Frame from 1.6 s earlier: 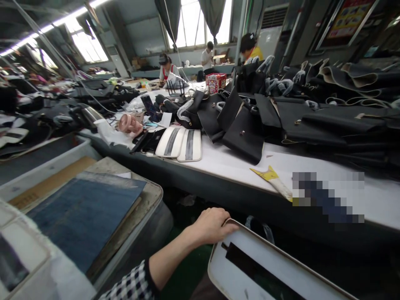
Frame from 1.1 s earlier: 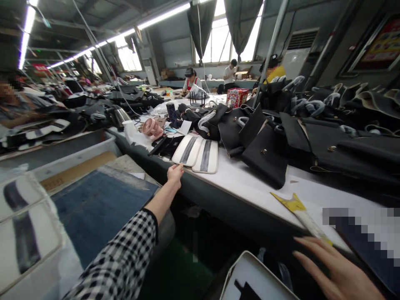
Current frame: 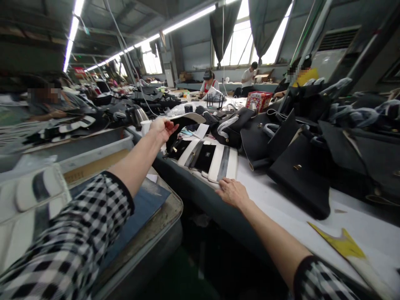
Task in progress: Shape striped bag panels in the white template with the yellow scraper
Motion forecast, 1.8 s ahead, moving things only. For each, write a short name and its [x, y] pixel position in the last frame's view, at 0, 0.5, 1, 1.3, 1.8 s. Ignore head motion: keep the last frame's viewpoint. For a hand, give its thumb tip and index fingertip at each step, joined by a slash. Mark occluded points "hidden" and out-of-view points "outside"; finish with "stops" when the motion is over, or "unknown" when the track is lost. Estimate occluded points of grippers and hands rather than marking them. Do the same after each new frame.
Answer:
cream bag panel with dark stripe: [186, 122] [183, 192] outside hidden hidden
left hand: [168, 120]/[171, 121] [174, 225]/[180, 243] outside unknown
right hand: [215, 189]/[218, 186] [220, 168]/[210, 175] outside unknown

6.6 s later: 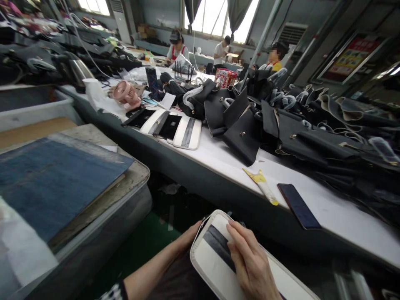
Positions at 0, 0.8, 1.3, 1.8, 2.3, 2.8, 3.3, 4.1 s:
cream bag panel with dark stripe: [250, 271] [252, 273] [258, 281] [268, 287] [273, 290] [274, 296] outside outside
black bag body with white slotted template base: [250, 273] [251, 275] [258, 282] [268, 288] [273, 292] [274, 298] outside outside
left hand: [209, 220]/[214, 224] [201, 220]/[208, 222] [201, 218]/[214, 232] [208, 232]/[205, 231] [210, 221]/[203, 233] [211, 229]/[207, 234] [209, 229]/[207, 237] [218, 231]/[207, 231]
right hand: [231, 245]/[224, 228] [208, 245]/[208, 231] [208, 244]/[205, 231] [209, 245]/[213, 227] [212, 244]/[210, 231] [212, 248]/[213, 234] [212, 247]/[215, 236] [213, 247]/[220, 233]

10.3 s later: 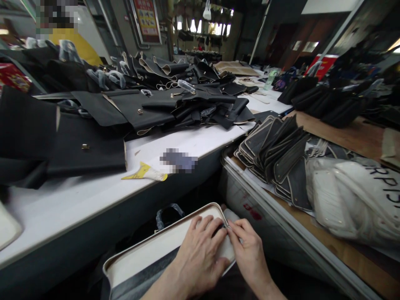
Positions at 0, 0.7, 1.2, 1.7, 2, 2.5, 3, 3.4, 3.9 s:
cream bag panel with dark stripe: [166, 262] [162, 270] [171, 263] [169, 267] [166, 265] [174, 261] [167, 267] [167, 268] [172, 265]
black bag body with white slotted template base: [166, 262] [162, 270] [171, 265] [169, 269] [166, 267] [174, 263] [167, 269] [167, 268] [172, 265]
left hand: [231, 262]/[230, 236] [224, 255]/[229, 234] [230, 264]/[227, 232] [228, 272]/[221, 228] [220, 249]/[218, 230] [185, 249]/[189, 234] [173, 269]/[177, 241] [179, 282]/[179, 247] [173, 287]/[179, 274]
right hand: [230, 227]/[223, 226] [229, 244]/[220, 230] [226, 229]/[228, 234] [218, 230]/[227, 221] [216, 232]/[226, 222] [216, 225]/[230, 225] [186, 243]/[178, 224] outside/[113, 284] [118, 287]/[123, 295]

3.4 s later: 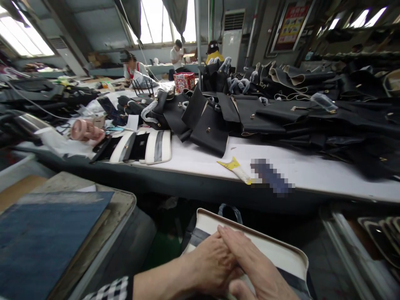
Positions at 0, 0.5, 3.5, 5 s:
cream bag panel with dark stripe: [247, 262] [240, 261] [253, 254] [225, 262]
black bag body with white slotted template base: [247, 262] [240, 261] [233, 249] [224, 258]
left hand: [244, 283]/[252, 255] [230, 278]/[235, 273] [273, 255]/[284, 246] [205, 222]/[211, 218]
right hand: [228, 289]/[220, 233] [210, 235]/[205, 241] [239, 221]/[240, 224] [232, 213]/[241, 233]

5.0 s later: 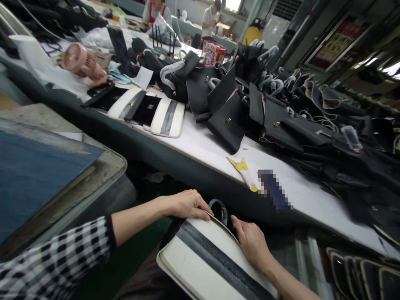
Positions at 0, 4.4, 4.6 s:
cream bag panel with dark stripe: [219, 262] [209, 249] [216, 253]
black bag body with white slotted template base: [219, 258] [206, 246] [214, 250]
right hand: [234, 216]/[235, 236] [202, 205]/[194, 206] [205, 207]/[197, 205]

